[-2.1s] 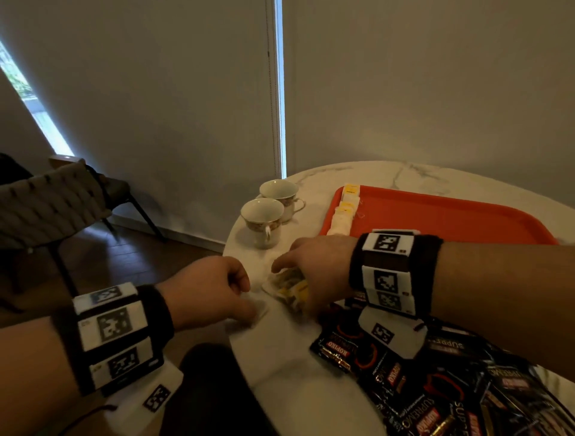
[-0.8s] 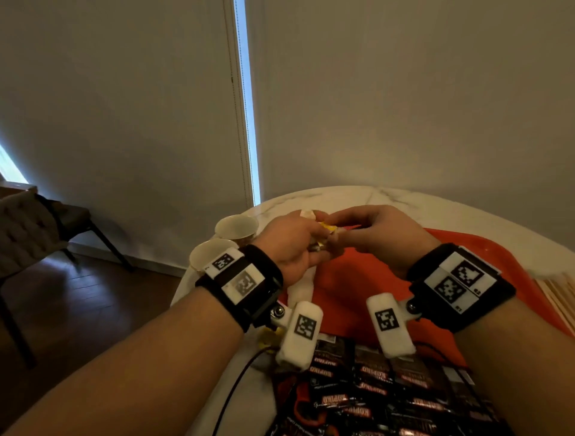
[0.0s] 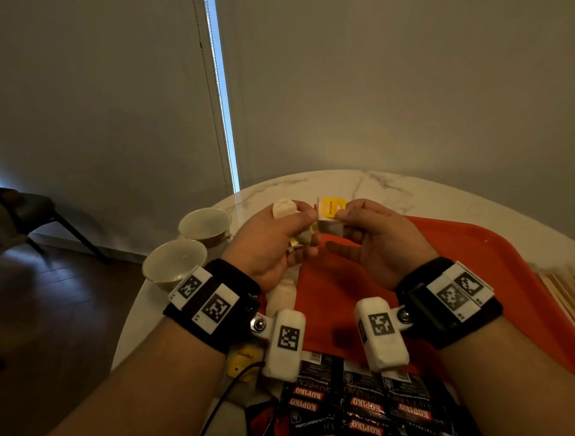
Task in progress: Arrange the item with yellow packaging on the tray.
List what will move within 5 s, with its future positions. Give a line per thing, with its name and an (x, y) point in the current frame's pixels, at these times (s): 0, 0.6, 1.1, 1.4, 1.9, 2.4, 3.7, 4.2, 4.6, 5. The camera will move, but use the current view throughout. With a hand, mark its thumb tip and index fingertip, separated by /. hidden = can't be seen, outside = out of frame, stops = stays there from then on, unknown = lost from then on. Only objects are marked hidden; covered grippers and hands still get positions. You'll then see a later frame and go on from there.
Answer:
tea bag with yellow tag: (331, 209) (323, 229) (324, 231) (325, 226) (326, 203) (303, 207) hidden hidden hidden hidden
tea bag with yellow tag: hidden hidden hidden hidden hidden hidden (314, 210) (304, 206) (305, 210) (293, 202)
left hand: (315, 211)/(313, 211) (318, 225)/(317, 220) (312, 219)/(310, 219) (314, 213)/(309, 216) (287, 210)/(292, 206) (277, 211)/(283, 203) (295, 205)/(296, 203) (301, 210)/(298, 207) (298, 205)/(292, 205) (284, 194)/(284, 195)
right hand: (337, 216)/(343, 214) (337, 229)/(324, 222) (330, 243)/(323, 224) (331, 233)/(329, 229) (329, 213)/(334, 211) (307, 210)/(311, 213) (311, 197)/(308, 188) (311, 190)/(311, 192) (306, 189)/(304, 189) (305, 202)/(304, 199)

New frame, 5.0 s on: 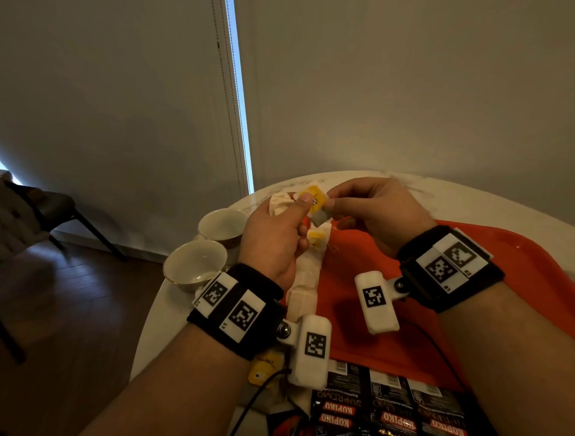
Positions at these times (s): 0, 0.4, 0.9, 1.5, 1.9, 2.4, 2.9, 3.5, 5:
tea bag with yellow tag: (315, 203) (328, 212) (319, 219) hidden hidden hidden hidden (319, 217) (319, 217)
white tea bag: hidden hidden hidden (319, 234) (318, 229) (337, 204) (321, 220) (316, 244) (314, 240)
left hand: (307, 195)/(306, 195) (299, 201)/(301, 200) (295, 206)/(299, 206) (324, 198)/(337, 221) (311, 209)/(327, 212) (332, 211)/(329, 208) (302, 200)/(303, 204) (293, 202)/(298, 205) (295, 202)/(296, 200)
right hand: (327, 203)/(326, 200) (336, 220)/(334, 222) (325, 228)/(328, 233) (331, 224)/(328, 223) (333, 221)/(334, 219) (345, 201)/(347, 199) (329, 228)/(343, 218) (317, 231)/(313, 232) (321, 248)/(329, 242)

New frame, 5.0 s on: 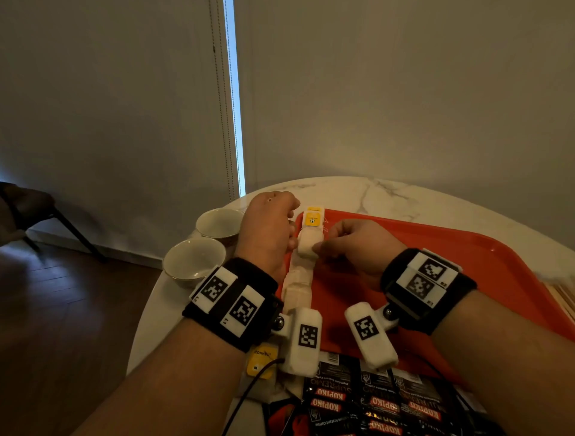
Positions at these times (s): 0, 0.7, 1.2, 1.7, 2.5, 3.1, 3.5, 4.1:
tea bag with yellow tag: hidden (290, 228) (310, 239) (330, 206) (298, 269) (296, 269) (300, 273) (300, 273)
left hand: (293, 203)/(293, 201) (290, 202)/(296, 205) (315, 186)/(325, 214) (328, 206)/(326, 206) (293, 199)/(295, 198) (291, 194)/(296, 195) (285, 273)/(291, 270) (256, 392)/(267, 334)
right hand: (315, 248)/(324, 242) (314, 233)/(308, 232) (316, 231)/(317, 229) (340, 207)/(336, 194) (304, 274)/(304, 267) (302, 259)/(295, 257) (309, 338)/(308, 332) (277, 373)/(270, 357)

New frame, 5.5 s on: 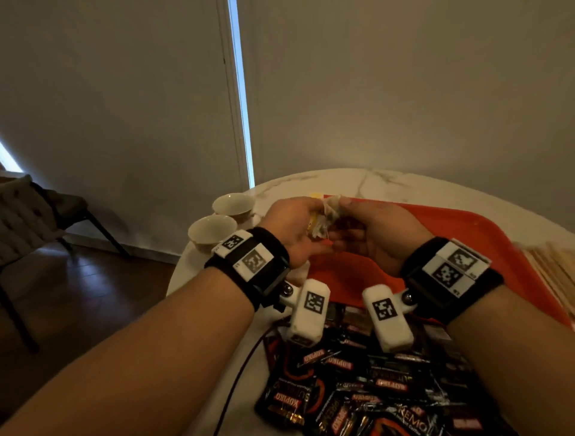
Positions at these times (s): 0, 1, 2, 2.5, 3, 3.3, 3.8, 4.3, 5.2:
tea bag with yellow tag: hidden (349, 205) (337, 196) (315, 243) (296, 261) stops
tea bag with yellow tag: hidden hidden hidden hidden hidden hidden (315, 215) (341, 199) (344, 198)
left hand: (325, 204)/(333, 206) (322, 209)/(321, 202) (326, 192)/(323, 191) (301, 173)/(300, 178) (297, 172)/(296, 176) (300, 182)/(304, 186) (315, 215)/(321, 204) (307, 209)/(311, 197) (312, 189)/(316, 196)
right hand: (339, 200)/(329, 213) (360, 195)/(359, 193) (354, 196)/(351, 189) (326, 251)/(324, 249) (302, 270)/(304, 271) (312, 260)/(308, 265) (324, 215)/(323, 210) (346, 203)/(348, 196) (350, 189)/(352, 188)

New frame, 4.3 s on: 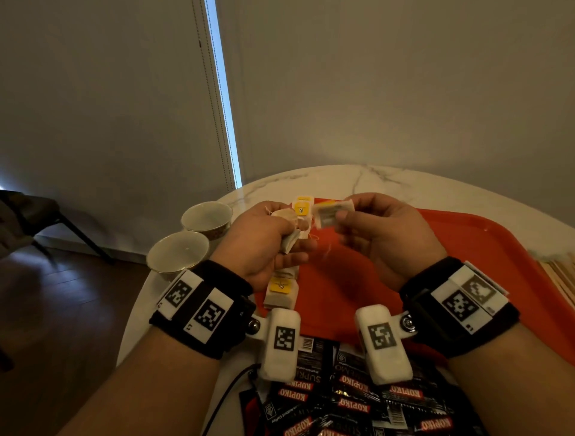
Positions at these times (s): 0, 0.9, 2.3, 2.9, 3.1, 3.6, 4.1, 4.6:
tea bag with yellow tag: (333, 212) (336, 215) (296, 221) stops
tea bag with yellow tag: hidden hidden hidden hidden (283, 210) (290, 214) (315, 199) (307, 241)
left hand: (293, 223)/(298, 208) (299, 199)/(303, 207) (268, 201)/(273, 193) (260, 209)/(267, 188) (281, 225)/(286, 191) (298, 226)/(301, 205) (297, 197)/(298, 200) (291, 209)/(293, 205)
right hand: (339, 216)/(342, 207) (344, 201)/(346, 200) (299, 224)/(305, 222) (301, 207)/(299, 210) (309, 202)/(308, 204) (303, 226)/(309, 222) (321, 213)/(332, 209) (328, 209)/(326, 204)

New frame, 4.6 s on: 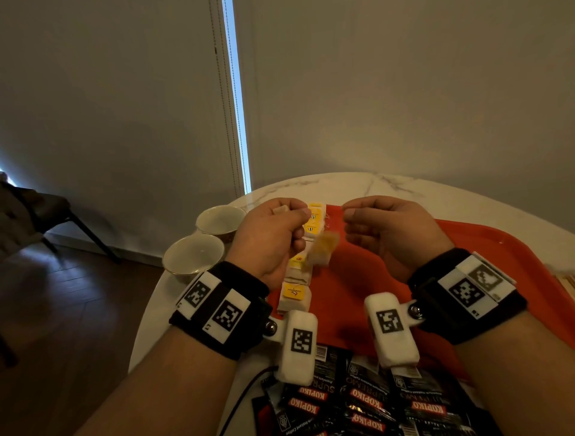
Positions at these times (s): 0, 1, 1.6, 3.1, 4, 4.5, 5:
tea bag with yellow tag: (323, 248) (323, 300) (321, 208) (304, 240) (305, 243) stops
white tea bag: (281, 210) hidden hidden (260, 206) (279, 192) (295, 202) (304, 194)
left hand: (306, 215)/(309, 212) (285, 201)/(293, 187) (301, 199)/(301, 205) (259, 191)/(264, 190) (287, 197)/(285, 186) (302, 200)/(292, 194) (303, 177)/(306, 172)
right hand: (345, 216)/(343, 211) (327, 288)/(329, 283) (335, 216)/(343, 209) (312, 244)/(315, 243) (321, 240)/(319, 246) (324, 220)/(322, 223) (325, 249)/(319, 239)

